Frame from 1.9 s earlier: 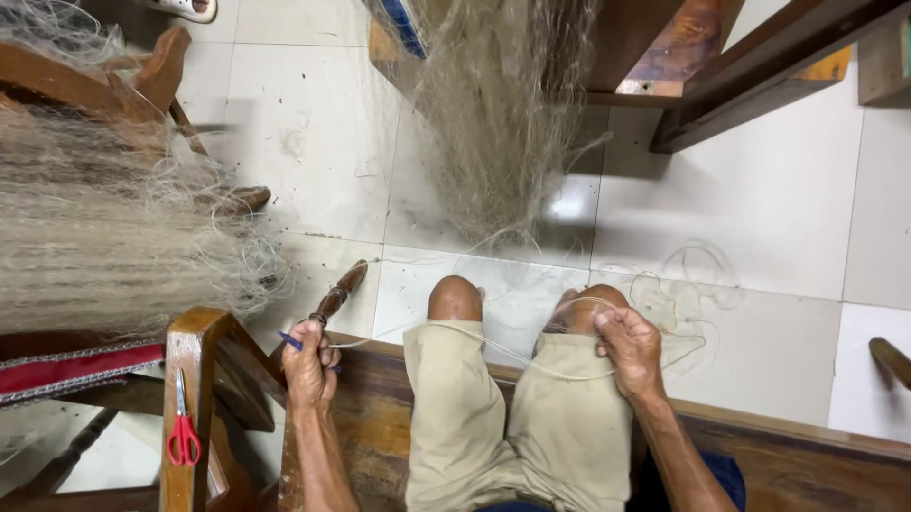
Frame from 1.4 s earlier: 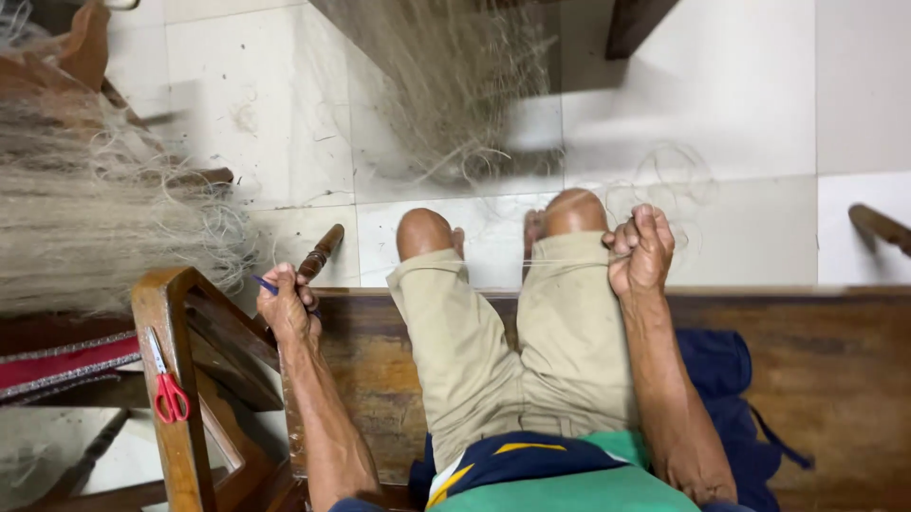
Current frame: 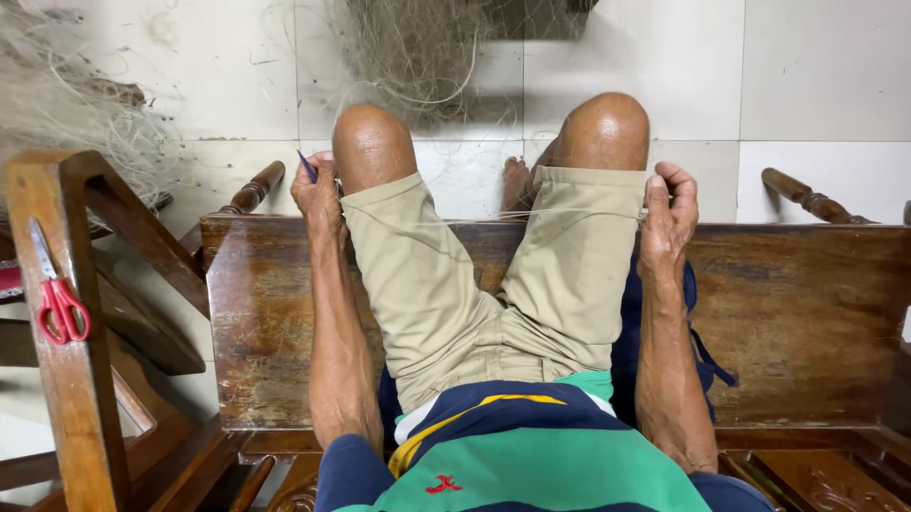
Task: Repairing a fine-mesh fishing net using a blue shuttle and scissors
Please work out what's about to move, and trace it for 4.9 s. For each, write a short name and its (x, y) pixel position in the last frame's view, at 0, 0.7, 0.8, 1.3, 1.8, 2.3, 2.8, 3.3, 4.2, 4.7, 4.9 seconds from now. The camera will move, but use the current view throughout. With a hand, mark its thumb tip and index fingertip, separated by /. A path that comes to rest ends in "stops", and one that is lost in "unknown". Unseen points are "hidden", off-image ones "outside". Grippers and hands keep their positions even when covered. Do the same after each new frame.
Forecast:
blue netting shuttle: (309, 171) (296, 151) (294, 145) (262, 166) (496, 222) (489, 204) (483, 210) (477, 209) (467, 207) (455, 206) (457, 204)
thin white fishing line: (487, 220) (467, 222) (470, 217) (477, 220) (513, 210) (501, 212) (500, 214) (499, 214) (493, 212) stops
left hand: (328, 149)/(329, 150) (315, 130)/(316, 132) (308, 127)/(312, 131) (269, 139)/(266, 142) (503, 201)/(512, 190) (485, 201)/(505, 170) (480, 211)/(500, 180) (472, 212)/(483, 181) (465, 211)/(461, 158) (456, 205)/(445, 155) (460, 205)/(454, 161)
right hand: (661, 176)/(663, 164) (579, 244)/(584, 220) (577, 223)/(548, 203) (559, 166)/(553, 163) (534, 176)/(531, 172) (530, 178)/(530, 169) (526, 161)/(519, 159) (542, 162)/(532, 162) (539, 168)/(526, 159) (547, 171)/(538, 158) (545, 170)/(538, 156)

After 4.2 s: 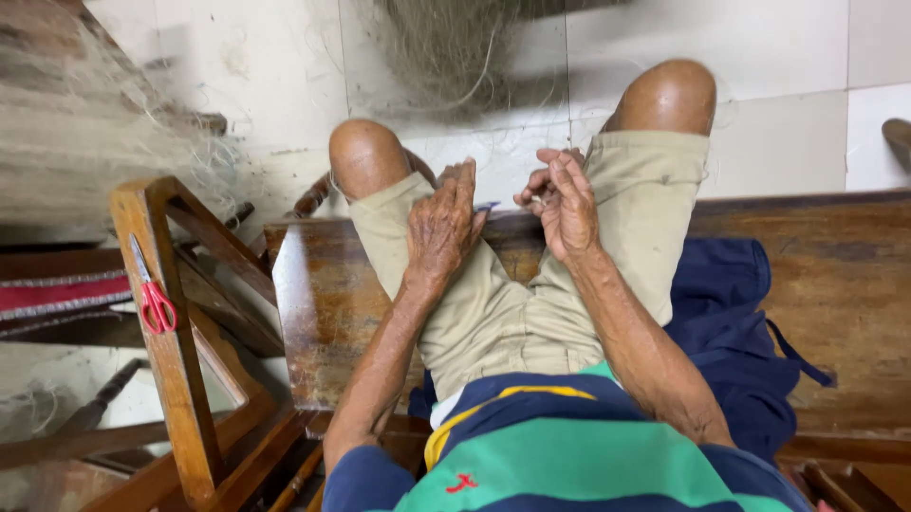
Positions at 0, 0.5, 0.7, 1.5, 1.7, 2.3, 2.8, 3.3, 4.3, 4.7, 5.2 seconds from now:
blue netting shuttle: (481, 208) (469, 207) (469, 206) (462, 208) stops
thin white fishing line: (508, 210) (505, 213) (504, 209) (499, 213) (500, 214) (499, 213) (493, 207) (492, 213) stops
left hand: (481, 212)/(469, 159) (472, 206)/(452, 158) (474, 207)/(460, 164) (466, 208)/(455, 173) (464, 207)/(458, 179) (464, 207)/(459, 180) (464, 210)/(462, 185) (467, 209)/(462, 175) (467, 209)/(453, 160) stops
right hand: (554, 161)/(542, 151) (561, 164)/(553, 150) (558, 163)/(551, 148) (546, 171)/(542, 154) (545, 173)/(540, 159) (547, 162)/(533, 152) (522, 155)/(516, 149) (525, 161)/(520, 158) (522, 169)/(515, 166) (523, 169)/(516, 157) (512, 178)/(510, 182)

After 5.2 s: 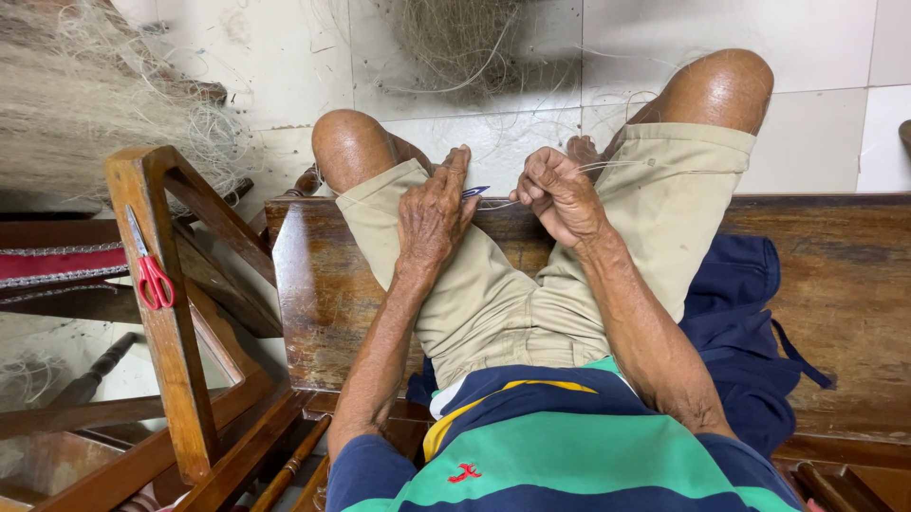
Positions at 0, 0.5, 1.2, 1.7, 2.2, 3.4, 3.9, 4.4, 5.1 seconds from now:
blue netting shuttle: (470, 192) (470, 192) (470, 192) (471, 193) (467, 191) (465, 192) (440, 183) (336, 201) (501, 118)
thin white fishing line: (500, 205) (499, 204) (503, 202) (505, 200) (509, 200) (510, 199) (499, 206) (485, 208) (522, 196)
left hand: (478, 195)/(467, 143) (477, 195)/(464, 143) (476, 195)/(464, 145) (480, 194)/(473, 160) (476, 192)/(470, 150) (469, 192)/(468, 163) (442, 187)/(449, 165) (333, 200)/(342, 170) (489, 131)/(502, 117)
right hand: (528, 164)/(526, 168) (537, 160)/(514, 143) (548, 160)/(534, 115) (553, 159)/(537, 130) (559, 147)/(557, 128) (555, 148)/(547, 148) (559, 145)/(552, 145) (562, 143)/(554, 145) (566, 139)/(555, 135)

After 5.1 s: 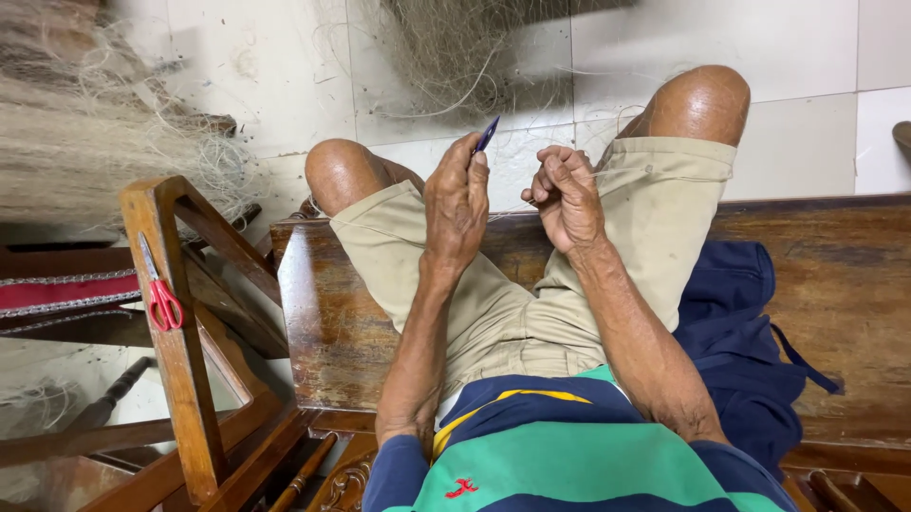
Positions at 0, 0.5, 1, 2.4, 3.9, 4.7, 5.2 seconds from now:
blue netting shuttle: (484, 139) (484, 131) (489, 120) hidden (516, 112) (528, 122) (528, 118)
thin white fishing line: (510, 212) (510, 207) (508, 205) (505, 204) (492, 216) (491, 202) (487, 200)
left hand: (473, 152)/(485, 138) (475, 144)/(481, 131) (477, 137)/(483, 128) (495, 88)/(502, 90) (500, 102)/(508, 103) (510, 120)/(515, 111) (483, 130)/(482, 123)
right hand: (551, 156)/(541, 153) (554, 157)/(546, 158) (552, 159)/(546, 162) (554, 161)/(558, 166) (558, 155)/(554, 148) (556, 134)/(564, 112) (584, 110)/(584, 105)

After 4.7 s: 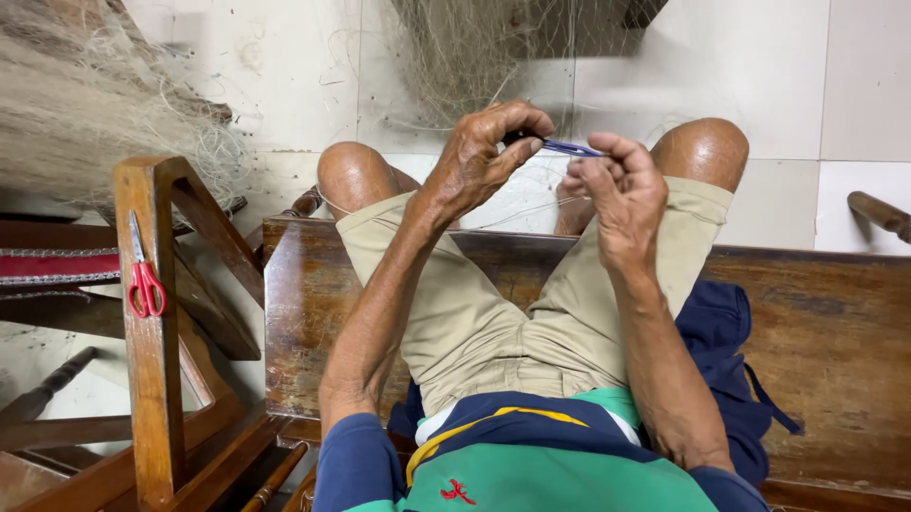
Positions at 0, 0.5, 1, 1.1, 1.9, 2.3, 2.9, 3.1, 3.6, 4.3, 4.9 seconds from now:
blue netting shuttle: (558, 145) (555, 141) (596, 154) (612, 165) (661, 179) (665, 210) (621, 225) (625, 219) (611, 218) (596, 226) (569, 204)
thin white fishing line: (512, 216) (506, 215) (514, 215) (514, 215) (547, 204) (571, 197) (546, 204) (543, 204) (532, 207) (562, 202) (552, 201)
left hand: (542, 140)/(550, 133) (513, 148)/(512, 141) (498, 146)/(490, 154) (510, 146)/(503, 151) (560, 143)/(557, 146) (568, 158)/(564, 155) (529, 191)/(528, 186) (523, 196)/(522, 187) (501, 200)/(507, 209) (538, 183)/(549, 185) (548, 200)/(546, 192)
right hand: (584, 160)/(590, 141) (608, 141)/(606, 137) (631, 156)/(632, 153) (647, 169)/(646, 165) (709, 195)/(708, 187) (710, 225)/(711, 219) (662, 230)/(673, 224) (665, 224)/(682, 193) (644, 210)/(655, 186) (599, 195)/(604, 159) (567, 207)/(568, 193)

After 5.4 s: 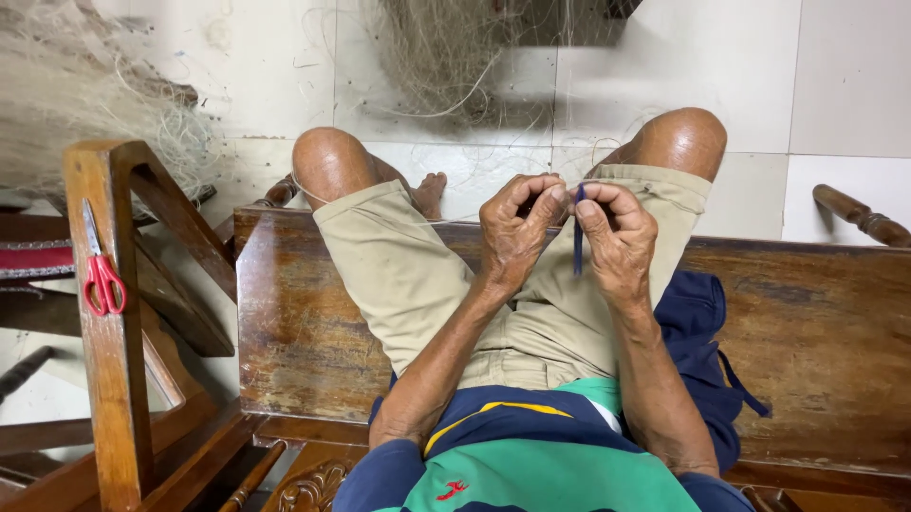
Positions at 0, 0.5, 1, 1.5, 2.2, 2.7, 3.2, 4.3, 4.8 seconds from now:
blue netting shuttle: (578, 229) (590, 210) (597, 197) (562, 236) (590, 237) (596, 239) (589, 234) (598, 194) (642, 209)
left hand: (561, 187)/(560, 184) (562, 182)/(565, 184) (550, 180)/(553, 186) (564, 191)/(566, 182) (569, 203)/(575, 196) (571, 203)/(577, 198) (574, 205)/(581, 199) (579, 202)/(577, 189) (578, 176)/(587, 177)
right hand: (580, 199)/(575, 192) (622, 190)/(621, 189) (629, 183)/(623, 183) (584, 214)/(583, 213) (576, 204)/(580, 186) (579, 198)/(574, 183) (583, 190)/(580, 180) (680, 181)/(675, 182) (722, 242)/(721, 246)

